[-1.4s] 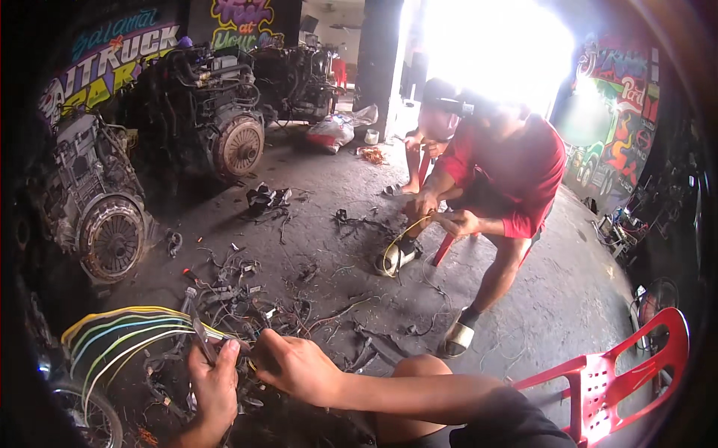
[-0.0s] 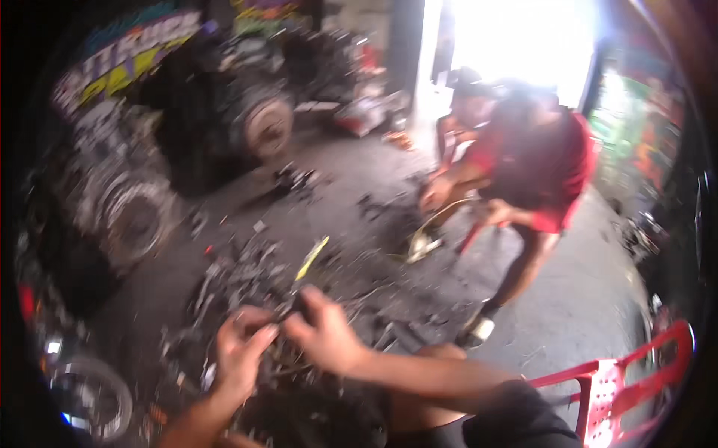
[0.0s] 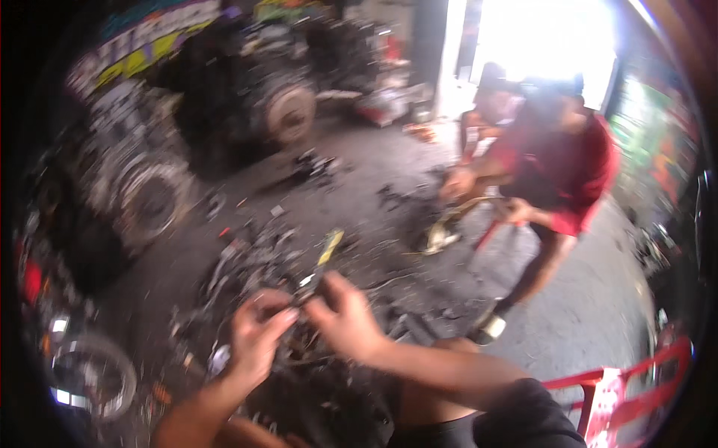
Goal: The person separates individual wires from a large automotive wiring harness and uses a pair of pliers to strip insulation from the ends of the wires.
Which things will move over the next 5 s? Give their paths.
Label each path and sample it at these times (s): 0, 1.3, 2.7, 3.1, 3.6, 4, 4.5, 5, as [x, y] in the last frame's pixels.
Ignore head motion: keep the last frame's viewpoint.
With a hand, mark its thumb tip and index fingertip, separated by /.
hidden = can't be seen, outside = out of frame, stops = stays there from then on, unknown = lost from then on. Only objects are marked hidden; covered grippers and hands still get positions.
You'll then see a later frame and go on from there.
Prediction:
black-sleeved bundle of yellow and green wires: [310, 287] [263, 268] [260, 291] [271, 296] [268, 297] [263, 298] stops
flat metal knife blade: hidden [205, 287] [281, 353] [289, 355] [286, 358] [283, 358] [286, 363] [285, 366]
left hand: [291, 317]/[288, 307] [234, 315]/[230, 305] [242, 344]/[232, 324] [244, 336]/[241, 330] [243, 339]/[240, 333] [237, 339]/[234, 333] [243, 340]/[237, 333] [237, 343]/[235, 337]
right hand: [307, 302]/[314, 292] [257, 271]/[254, 262] [249, 317]/[255, 324] [255, 315]/[261, 321] [251, 323]/[262, 325] [253, 320]/[260, 328] [253, 313]/[260, 322] [254, 323]/[259, 331]

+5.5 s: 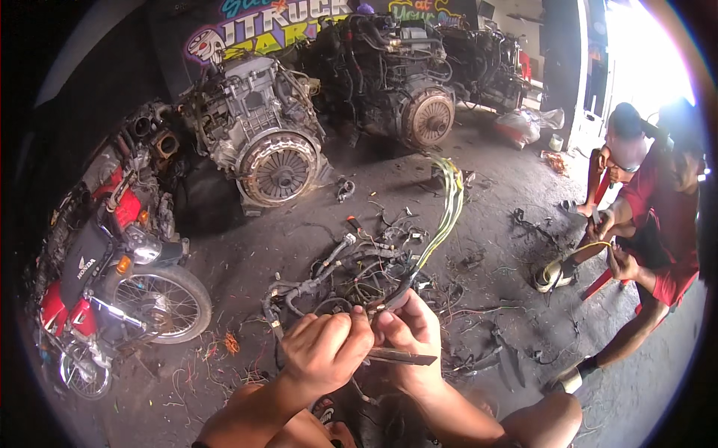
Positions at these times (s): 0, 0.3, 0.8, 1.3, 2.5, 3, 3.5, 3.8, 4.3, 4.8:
black-sleeved bundle of yellow and green wires: [399, 293] [408, 299] [403, 296] [400, 284] [390, 282] stops
flat metal knife blade: [401, 356] [406, 361] [404, 358] [389, 341] [359, 313] stops

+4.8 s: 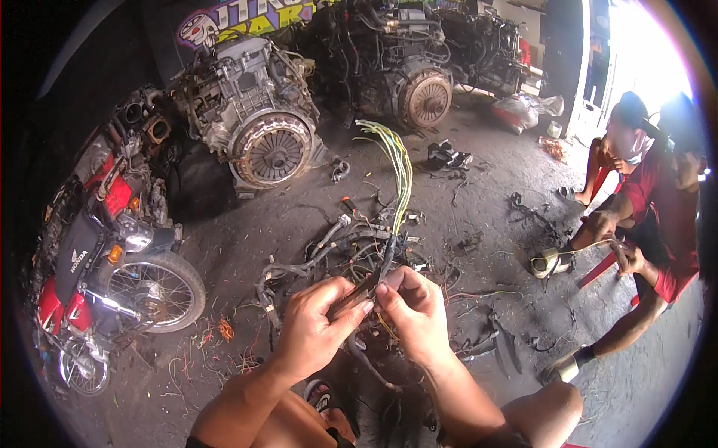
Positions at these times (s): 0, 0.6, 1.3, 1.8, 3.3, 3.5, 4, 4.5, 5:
black-sleeved bundle of yellow and green wires: [386, 262] [384, 261] [383, 262] [387, 268] [384, 269] [383, 267] [386, 270] [386, 269] [428, 313]
flat metal knife blade: [352, 298] [350, 297] [350, 296] [356, 303] [342, 301] [344, 301] [330, 288] [343, 291] [346, 290]
left hand: [365, 308]/[353, 305] [365, 306]/[357, 304] [365, 307]/[359, 306] [370, 314]/[360, 311] [367, 313]/[365, 314] [363, 310]/[360, 307] [360, 306]/[369, 303] [363, 305]/[365, 302] [392, 338]/[395, 336]
right hand: [377, 290]/[382, 298] [379, 287]/[383, 301] [377, 287]/[381, 301] [379, 296]/[383, 300] [381, 293]/[385, 302] [377, 293]/[382, 295] [386, 288]/[387, 293] [377, 288]/[378, 285] [402, 261]/[401, 259]

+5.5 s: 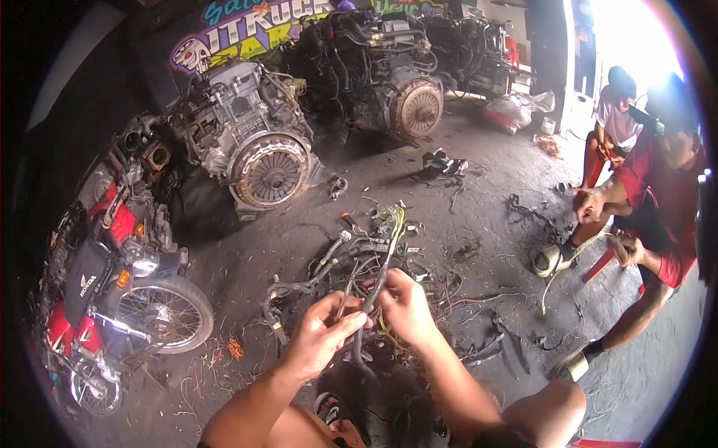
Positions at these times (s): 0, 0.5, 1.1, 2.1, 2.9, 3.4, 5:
black-sleeved bundle of yellow and green wires: [377, 286] [382, 282] [386, 284] [378, 282] [370, 284] [369, 281] [333, 295]
flat metal knife blade: [342, 302] [356, 309] [352, 309] [340, 299] [329, 296] [322, 291] [294, 260]
left hand: [361, 316]/[363, 311] [371, 324]/[362, 319] [372, 327]/[362, 322] [354, 317]/[354, 306] [347, 307]/[346, 299] [339, 300]/[348, 299] [319, 272]/[323, 277]
right hand: [379, 291]/[371, 286] [372, 297]/[367, 293] [390, 294]/[376, 287] [389, 286]/[383, 282] [375, 283]/[371, 288] [373, 291]/[371, 286] [351, 314]/[346, 322]

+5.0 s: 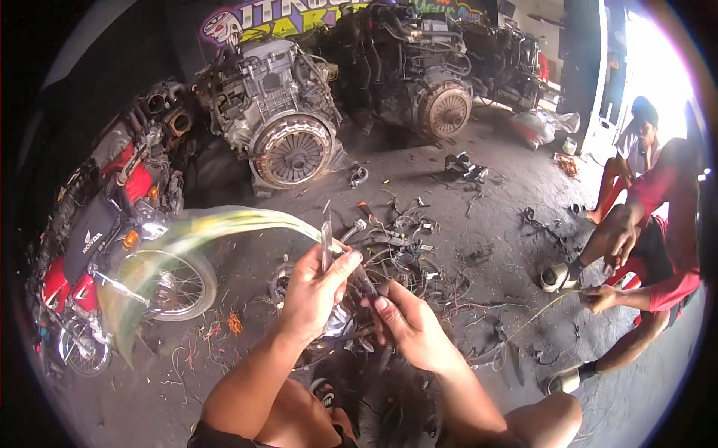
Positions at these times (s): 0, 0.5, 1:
flat metal knife blade: [326, 237] [331, 234] [353, 275]
left hand: [351, 253]/[354, 259] [351, 255]/[364, 268] [374, 300]/[369, 289]
right hand: [378, 299]/[369, 307] [372, 310]/[372, 312] [372, 308]/[384, 310]

